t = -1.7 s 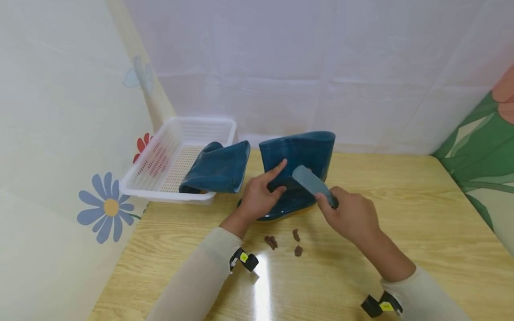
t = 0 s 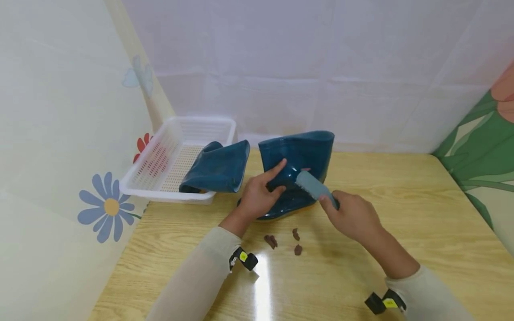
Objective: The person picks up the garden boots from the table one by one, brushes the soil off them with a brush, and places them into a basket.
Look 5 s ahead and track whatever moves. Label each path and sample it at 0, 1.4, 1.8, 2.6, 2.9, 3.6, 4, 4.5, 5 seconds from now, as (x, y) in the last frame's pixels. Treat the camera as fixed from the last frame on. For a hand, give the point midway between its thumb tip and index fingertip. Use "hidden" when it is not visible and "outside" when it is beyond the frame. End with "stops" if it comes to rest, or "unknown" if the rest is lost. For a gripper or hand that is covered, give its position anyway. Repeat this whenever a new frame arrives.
dark teal rubber boot: (293, 172) (301, 182) (301, 200) (292, 227) (292, 230) (286, 227) (278, 221) (278, 216) (276, 209)
light blue brush: (316, 188) (333, 218) (357, 218) (353, 210) (352, 209) (352, 211) stops
left hand: (277, 173) (282, 190) (279, 214) (255, 238) (251, 228) (249, 219) (243, 205) (243, 199) (278, 240)
right hand: (318, 205) (339, 230) (350, 227) (355, 225) (355, 225) stops

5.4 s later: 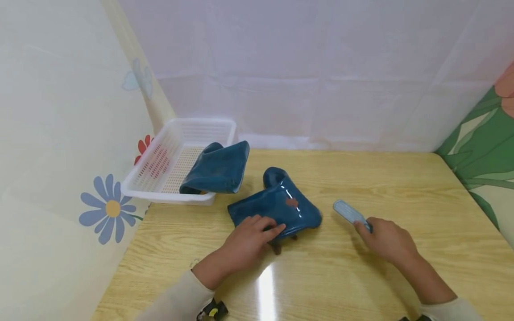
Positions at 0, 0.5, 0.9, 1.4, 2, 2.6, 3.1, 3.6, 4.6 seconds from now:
dark teal rubber boot: (276, 206) (275, 201) (272, 202) (272, 199) (292, 186) (308, 171) (298, 168) stops
light blue brush: (351, 215) (350, 216) (348, 217) (346, 217) (355, 210) (357, 206) (340, 206) (319, 199) (319, 198)
left hand: (269, 234) (240, 215) (244, 214) (247, 204) (273, 186) (281, 177) (269, 174) stops
right hand: (354, 229) (352, 230) (350, 231) (349, 231) (357, 226) (358, 222) (343, 223) (321, 217) (320, 216)

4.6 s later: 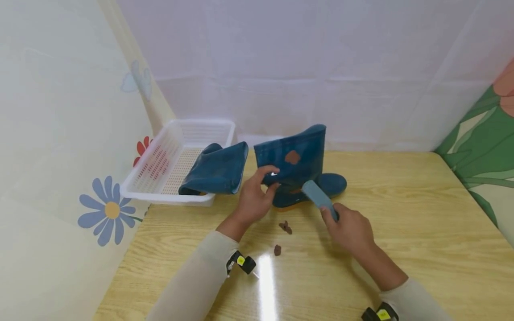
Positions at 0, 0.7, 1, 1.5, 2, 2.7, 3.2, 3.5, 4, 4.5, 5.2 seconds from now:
light blue brush: (319, 198) (308, 206) (316, 197) (315, 197) (314, 197) (307, 206) (308, 204) (311, 197) (311, 200) (310, 201) (308, 206)
right hand: (319, 216) (312, 220) (317, 216) (316, 215) (315, 216) (310, 221) (311, 220) (312, 216) (312, 217) (312, 218) (310, 222)

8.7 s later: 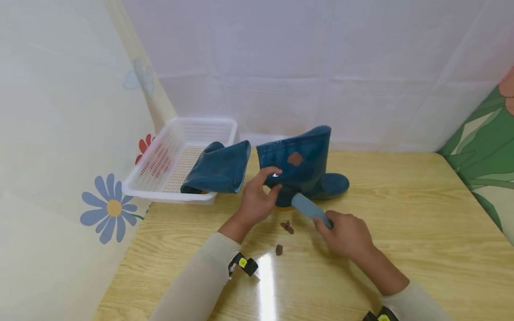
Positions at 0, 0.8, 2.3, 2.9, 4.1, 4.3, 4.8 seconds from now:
light blue brush: (311, 209) (311, 205) (312, 204) (317, 171) (311, 167) (305, 176) (314, 165)
right hand: (315, 224) (315, 221) (316, 221) (316, 192) (311, 188) (307, 195) (315, 186)

